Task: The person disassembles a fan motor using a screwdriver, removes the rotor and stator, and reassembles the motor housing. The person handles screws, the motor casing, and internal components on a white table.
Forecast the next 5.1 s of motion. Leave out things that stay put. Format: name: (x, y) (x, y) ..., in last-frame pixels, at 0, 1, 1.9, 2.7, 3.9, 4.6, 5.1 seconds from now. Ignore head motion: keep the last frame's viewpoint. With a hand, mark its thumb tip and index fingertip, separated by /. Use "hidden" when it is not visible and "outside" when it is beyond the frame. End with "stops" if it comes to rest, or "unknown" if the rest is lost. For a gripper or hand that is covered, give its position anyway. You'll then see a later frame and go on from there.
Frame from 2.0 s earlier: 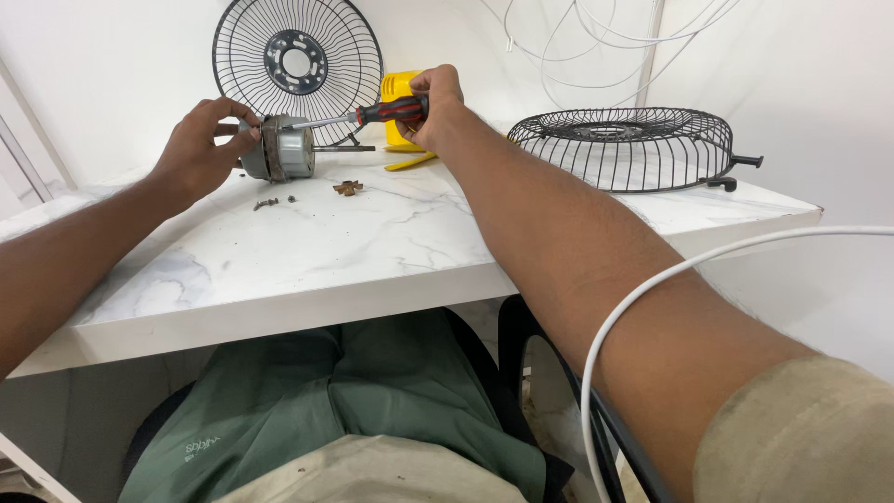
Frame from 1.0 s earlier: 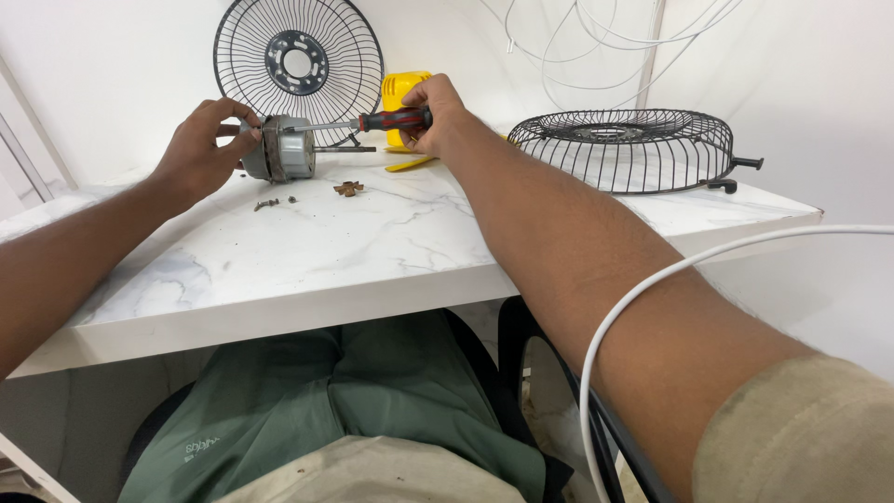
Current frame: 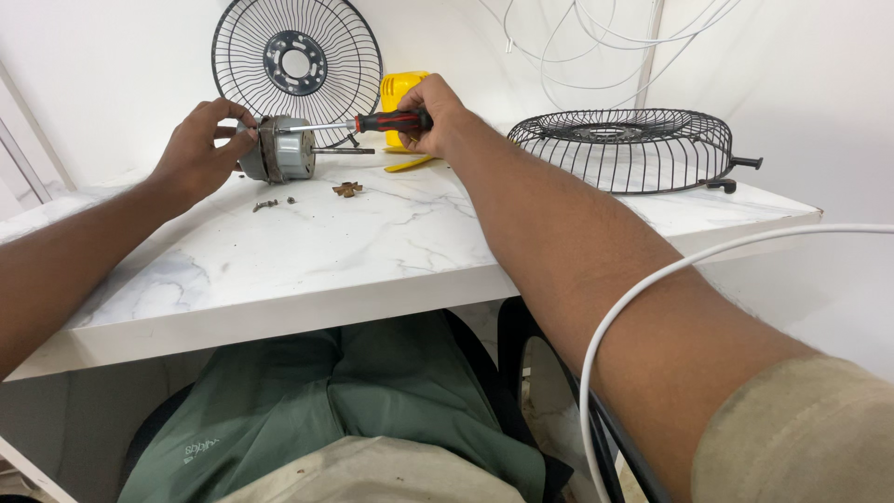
red and black screwdriver: (362, 123) (361, 126) (370, 122) (370, 122) (373, 124) (374, 127) (387, 117)
gray rear motor cover: (250, 154) (251, 154) (238, 152) (230, 149) (236, 156) (230, 150) (226, 147)
left hand: (251, 135)/(250, 129) (252, 134)/(249, 129) (216, 120)/(214, 124) (227, 189)/(219, 183) (247, 124)/(242, 126) (288, 110)/(285, 104) (195, 157)/(181, 157)

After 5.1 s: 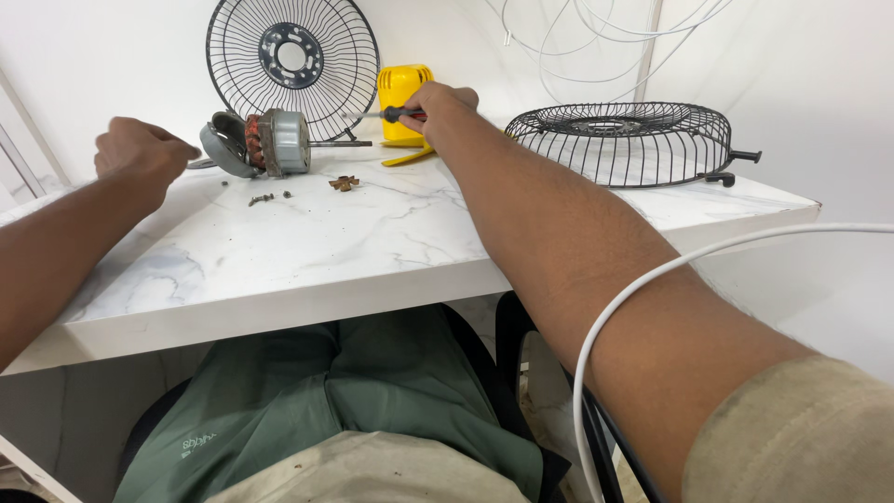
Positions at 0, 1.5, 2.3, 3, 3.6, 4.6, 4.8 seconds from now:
red and black screwdriver: (387, 115) hidden hidden hidden (390, 156) stops
silver front motor cover: (289, 142) (292, 144) (306, 135) (313, 138) (334, 140) (331, 139) (328, 135)
stator with copper windings: (260, 142) (260, 144) (265, 145) (270, 144) (274, 146) (278, 149) (280, 159)
rotor with steel shaft: (323, 144) (316, 145) (325, 127) (329, 130) (318, 142) (308, 139) (302, 138)
left hand: (195, 155)/(181, 155) (229, 138)/(228, 152) (243, 154)/(228, 158) (287, 182)/(259, 116) (293, 181)/(255, 113) (304, 163)/(288, 119) (307, 147)/(296, 110)
right hand: (408, 97)/(422, 98) (330, 153)/(342, 148) (340, 126)/(349, 127) (346, 128)/(350, 129) (375, 136)/(375, 145) (369, 126)/(376, 142) (363, 121)/(369, 143)

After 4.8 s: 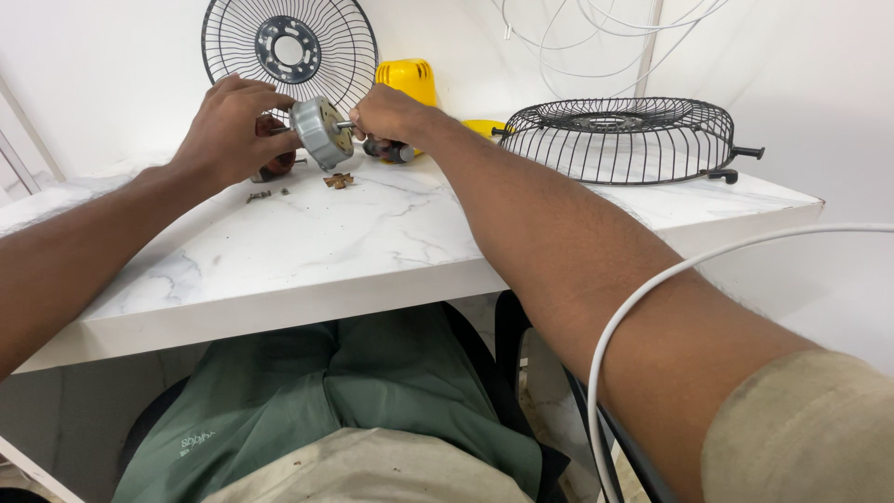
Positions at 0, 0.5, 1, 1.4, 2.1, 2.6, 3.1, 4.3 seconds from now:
silver front motor cover: (323, 131) (327, 130) (327, 130) (360, 89) hidden hidden hidden hidden
rotor with steel shaft: (296, 134) (298, 136) (295, 134) (286, 113) (212, 95) (290, 150) (267, 133) (247, 157)
brass star-shaped retainer: (338, 180) (338, 180) (338, 180) (338, 180) (338, 180) (347, 179) (349, 163) (331, 149)
left hand: (301, 143)/(290, 105) (311, 160)/(293, 133) (314, 158)/(297, 137) (307, 133)/(288, 94) (230, 85)/(218, 95) (313, 158)/(301, 157) (291, 135)/(276, 142) (241, 129)/(227, 127)
right hand: (358, 117)/(365, 139) (347, 109)/(354, 140) (312, 135)/(328, 107) (334, 97)/(369, 62) (319, 117)/(336, 122) (337, 186)/(345, 176) (333, 168)/(347, 160) (332, 143)/(327, 133)

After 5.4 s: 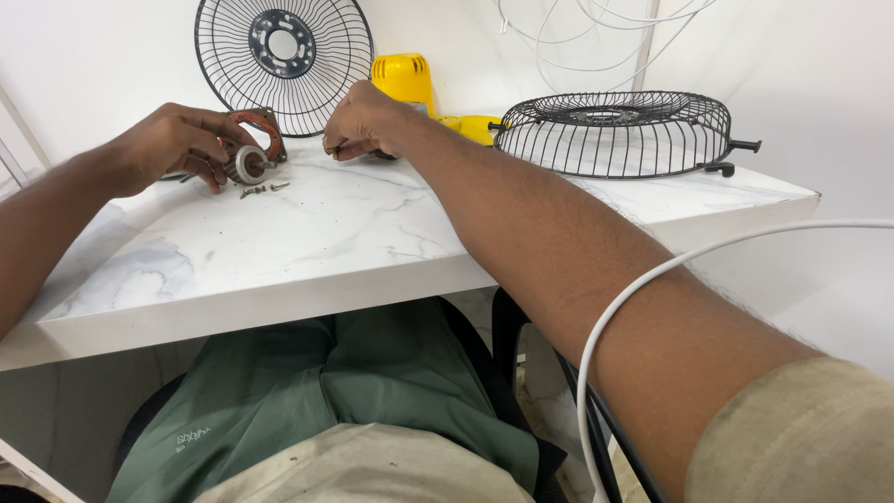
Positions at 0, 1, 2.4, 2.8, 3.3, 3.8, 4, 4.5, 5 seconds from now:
rotor with steel shaft: (247, 165) (264, 154) (279, 149) (280, 151) (275, 154) (277, 158) (271, 159) stops
brass star-shaped retainer: (332, 149) (319, 136) (294, 148) (294, 151) (287, 152) stops
left hand: (228, 152)/(249, 145) (286, 180)/(262, 148) (294, 177)/(274, 145) (297, 182)/(283, 149) (292, 184)/(270, 147) (284, 155)/(269, 139) (240, 122)/(233, 120) (239, 128)/(240, 131) (243, 162)/(259, 147)
right hand: (326, 143)/(325, 138) (319, 140)/(315, 132) (302, 147)/(297, 138) (307, 154)/(302, 145) (304, 157)/(304, 149) (302, 156)/(303, 150) (304, 152)/(301, 147) stops

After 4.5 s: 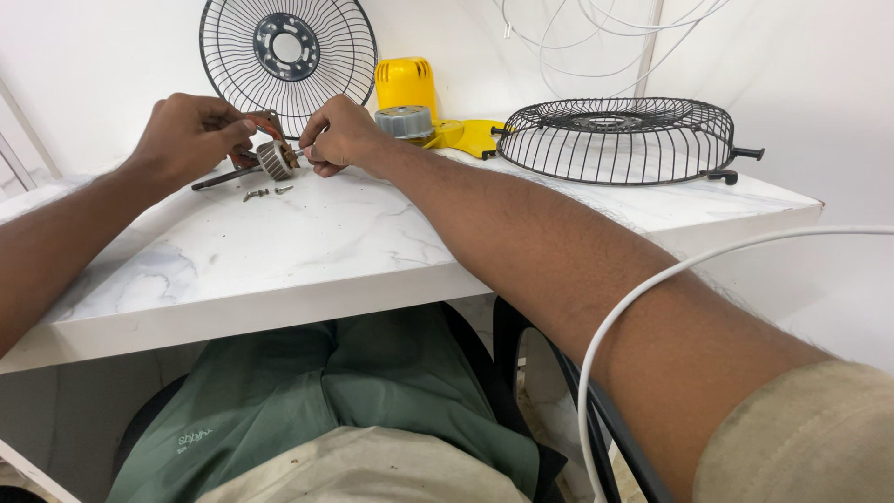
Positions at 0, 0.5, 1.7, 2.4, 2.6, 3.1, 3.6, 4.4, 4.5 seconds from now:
rotor with steel shaft: (274, 161) (273, 160) (248, 100) (263, 92) (288, 80) (279, 139) (291, 141) stops
left hand: (243, 131)/(244, 133) (246, 163)/(262, 150) (230, 79)/(247, 102) (232, 70)/(256, 101) (177, 75)/(197, 99) (217, 124)/(221, 116) (235, 126)/(223, 125) (241, 123)/(233, 122) (243, 124)/(237, 123)
right hand: (306, 155)/(303, 151) (310, 152)/(304, 149) (272, 126)/(296, 149) (285, 126)/(294, 130) (307, 119)/(305, 129) (326, 148)/(323, 164) (329, 152)/(341, 147) (322, 151)/(329, 142) (320, 150)/(328, 141)

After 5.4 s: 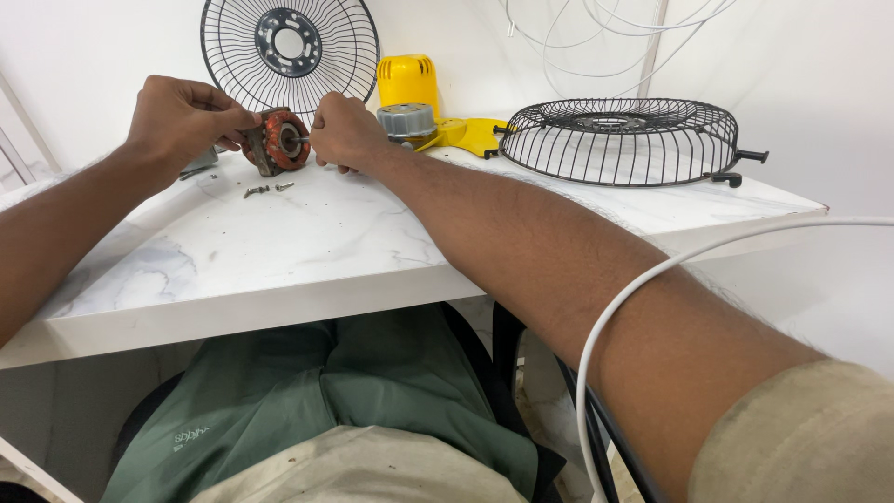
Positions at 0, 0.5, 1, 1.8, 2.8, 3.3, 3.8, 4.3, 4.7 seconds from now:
right hand: (322, 141)/(322, 144) (313, 151)/(322, 133) (311, 149)/(318, 135) (313, 154)/(314, 132) (313, 147)/(317, 135) (306, 145)/(306, 126) (293, 155)/(293, 125) (289, 165)/(292, 153) (294, 168)/(302, 142)

